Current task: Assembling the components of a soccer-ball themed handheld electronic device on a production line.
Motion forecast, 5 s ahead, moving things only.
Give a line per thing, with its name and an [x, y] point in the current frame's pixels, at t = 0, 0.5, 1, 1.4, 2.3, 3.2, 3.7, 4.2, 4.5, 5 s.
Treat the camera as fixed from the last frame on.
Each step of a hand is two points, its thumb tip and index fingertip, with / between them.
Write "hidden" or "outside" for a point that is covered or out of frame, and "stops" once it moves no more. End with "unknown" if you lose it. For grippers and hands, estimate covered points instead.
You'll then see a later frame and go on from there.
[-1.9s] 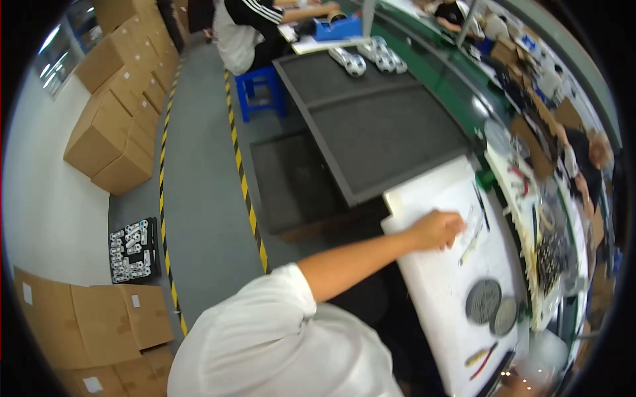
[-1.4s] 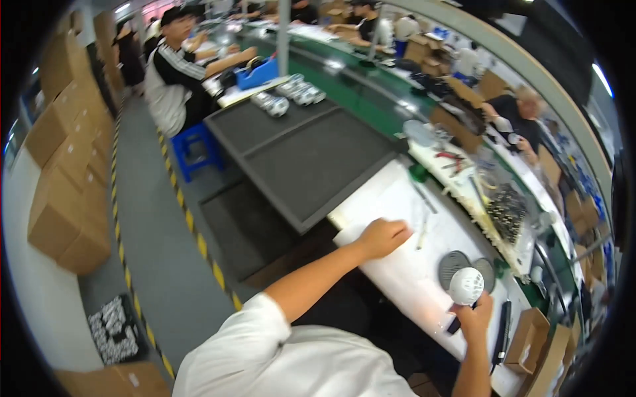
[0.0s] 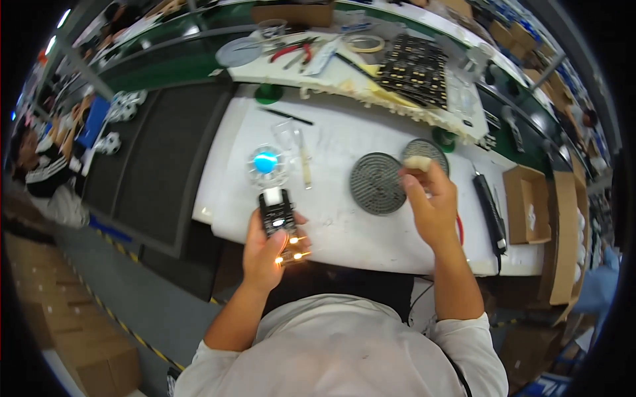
white ball-head handheld fan: [272, 200] [288, 183] [371, 226] [386, 219] [349, 111] [358, 130] [360, 130] [373, 154] [377, 161] [379, 160]
black electric screwdriver: [489, 210] [487, 192] [425, 219] [410, 245] [501, 152] [454, 159] [452, 163] [482, 189] [468, 186] [458, 188]
left hand: [284, 235]/[280, 209] [294, 224]/[290, 193] [360, 266]/[361, 220] [382, 267]/[384, 215] [360, 147]/[353, 115] [360, 145]/[361, 120] [361, 145]/[362, 121] [371, 169]/[376, 143] [373, 177]/[378, 153] [378, 174]/[376, 153]
right hand: [412, 181]/[414, 162] [488, 213]/[497, 198] [431, 242]/[437, 213] [407, 259]/[415, 236] [530, 146]/[511, 108] [497, 180]/[467, 112] [489, 183]/[466, 117] [538, 228]/[539, 152] [511, 232]/[523, 156] [496, 231]/[498, 175]

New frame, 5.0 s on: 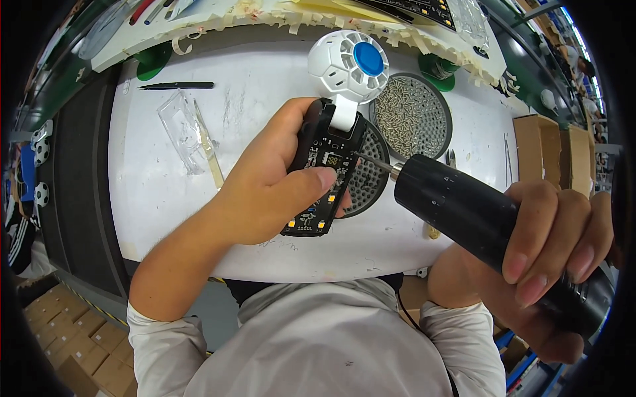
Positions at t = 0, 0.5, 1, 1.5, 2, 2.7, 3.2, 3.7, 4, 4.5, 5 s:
white ball-head handheld fan: [339, 134] [336, 131] [335, 129] [341, 131] [297, 100] [308, 103] [315, 106] [310, 99] [308, 99] [304, 98] [300, 99]
black electric screwdriver: [497, 236] [490, 240] [486, 247] [482, 247] [504, 210] [471, 179] [493, 220] [471, 253] [466, 254] [460, 260] [450, 270]
left hand: [336, 175]/[335, 114] [335, 155]/[337, 118] [332, 158]/[329, 115] [339, 155]/[335, 115] [307, 118]/[299, 83] unknown
right hand: [522, 380]/[577, 266] [511, 385]/[592, 271] [511, 386]/[598, 258] [529, 373]/[596, 237] [558, 348]/[597, 224] [561, 303]/[565, 129] [561, 337]/[590, 215] [521, 372]/[572, 274] [519, 370]/[567, 269] [497, 386]/[553, 286] outside/[542, 303]

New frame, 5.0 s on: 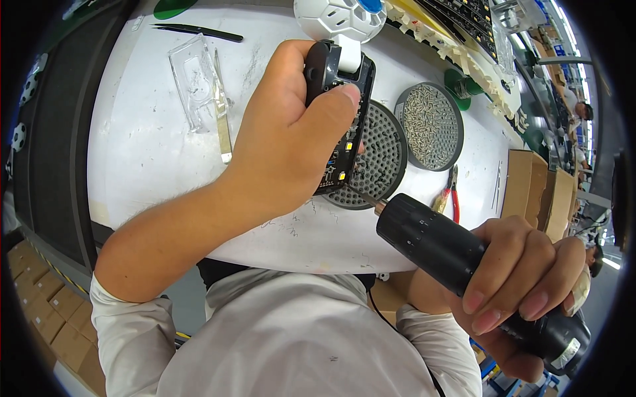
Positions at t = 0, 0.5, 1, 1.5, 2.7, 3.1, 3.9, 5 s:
white ball-head handheld fan: [345, 75] [337, 72] [329, 58] [365, 109] [351, 107] [356, 110] [349, 107] [389, 140]
black electric screwdriver: [477, 275] [469, 276] [491, 276] [507, 232] [534, 210] [534, 207] [538, 209] [523, 247]
left hand: [353, 90]/[344, 64] [342, 80]/[337, 62] [342, 77]/[329, 58] [368, 107]/[371, 104] [327, 91]/[382, 104] [324, 94]/[387, 105] [328, 95]/[378, 100] [378, 172]/[400, 129]
right hand: [497, 395]/[556, 307] [486, 388]/[530, 314] [515, 387]/[560, 308] [547, 348]/[578, 231] [593, 262]/[588, 201] [592, 251]/[587, 195] [589, 255]/[587, 194] [540, 353]/[577, 265]

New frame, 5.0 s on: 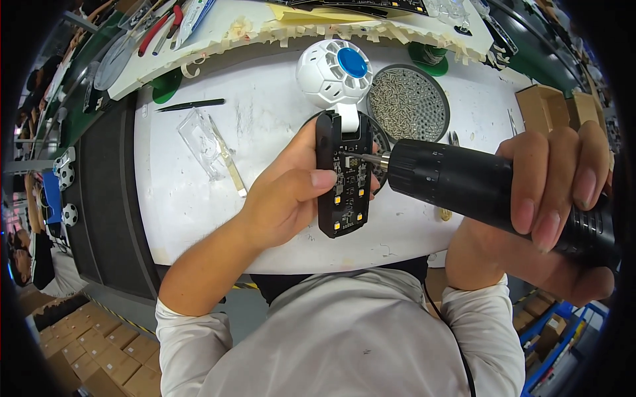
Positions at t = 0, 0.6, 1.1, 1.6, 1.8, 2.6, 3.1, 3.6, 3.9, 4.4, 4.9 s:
white ball-head handheld fan: [344, 139] [343, 139] [341, 142] [333, 121] [308, 115] [294, 121] [315, 126] [326, 145] [329, 145] [326, 145] [322, 128]
black electric screwdriver: [502, 194] [493, 192] [476, 198] [498, 243] [511, 259] [419, 187] [459, 218] [491, 261] [492, 269] [479, 271] [450, 283]
left hand: [332, 170]/[360, 124] [340, 193]/[357, 120] [341, 200]/[350, 118] [324, 193]/[336, 112] [306, 153]/[317, 108] [291, 146]/[314, 119] [302, 121]/[325, 106] [307, 126]/[343, 128] [308, 124]/[344, 129] [303, 123]/[345, 131] [305, 122]/[334, 120]
right hand: [560, 325]/[586, 194] [542, 333]/[574, 208] [524, 343]/[572, 229] [531, 382]/[582, 314] [536, 385]/[579, 327] [528, 310]/[488, 141] [547, 337]/[543, 204] [541, 385]/[580, 305] [540, 391]/[579, 319] [530, 395]/[569, 324] outside/[524, 354]

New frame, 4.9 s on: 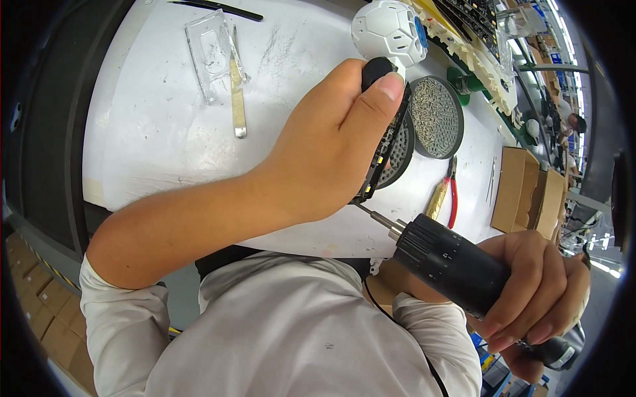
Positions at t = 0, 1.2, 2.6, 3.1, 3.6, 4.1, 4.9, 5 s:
white ball-head handheld fan: [393, 99] outside [166, 180] [220, 171] [266, 186] [269, 194] [251, 199] [260, 205]
black electric screwdriver: [482, 285] [500, 214] [481, 203] stops
clear plastic cover: [214, 57] hidden [238, 278] [268, 166] [297, 212] [285, 220] [274, 236] [281, 242]
left hand: [396, 85]/[396, 98] [366, 22]/outside [146, 187]/[180, 164] [275, 205]/[250, 149] [267, 247]/[270, 151] [261, 229]/[267, 152] [253, 265]/[272, 164] [270, 281]/[299, 176]
right hand: [525, 386]/[543, 334] [516, 239]/[508, 219] [286, 248]/[287, 225] [275, 199]/[309, 132] [289, 239]/[331, 177] [286, 253]/[327, 221] [281, 279]/[288, 240] [276, 284]/[277, 249]

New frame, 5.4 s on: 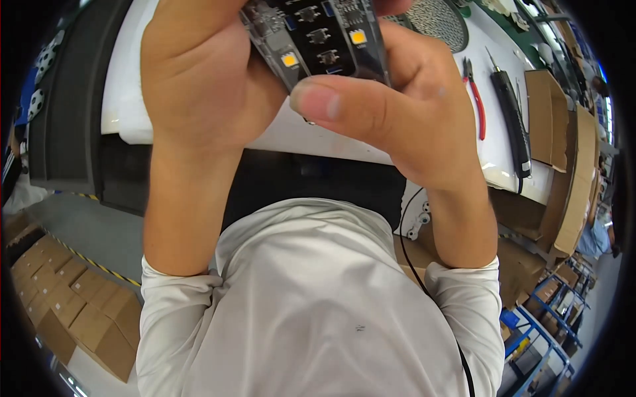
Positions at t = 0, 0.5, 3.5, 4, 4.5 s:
white ball-head handheld fan: [313, 30] [359, 35] hidden hidden hidden
clear plastic cover: [318, 45] [407, 96] hidden hidden hidden
black-and-white soccer-ball handheld fan: hidden hidden [183, 203] [188, 194] [205, 157]
left hand: outside [389, 45]/[419, 55] [180, 279]/[100, 211] [75, 228]/[105, 58] [125, 206]/[150, 57]
right hand: [304, 117]/[311, 82] [366, 153]/[366, 67] unknown

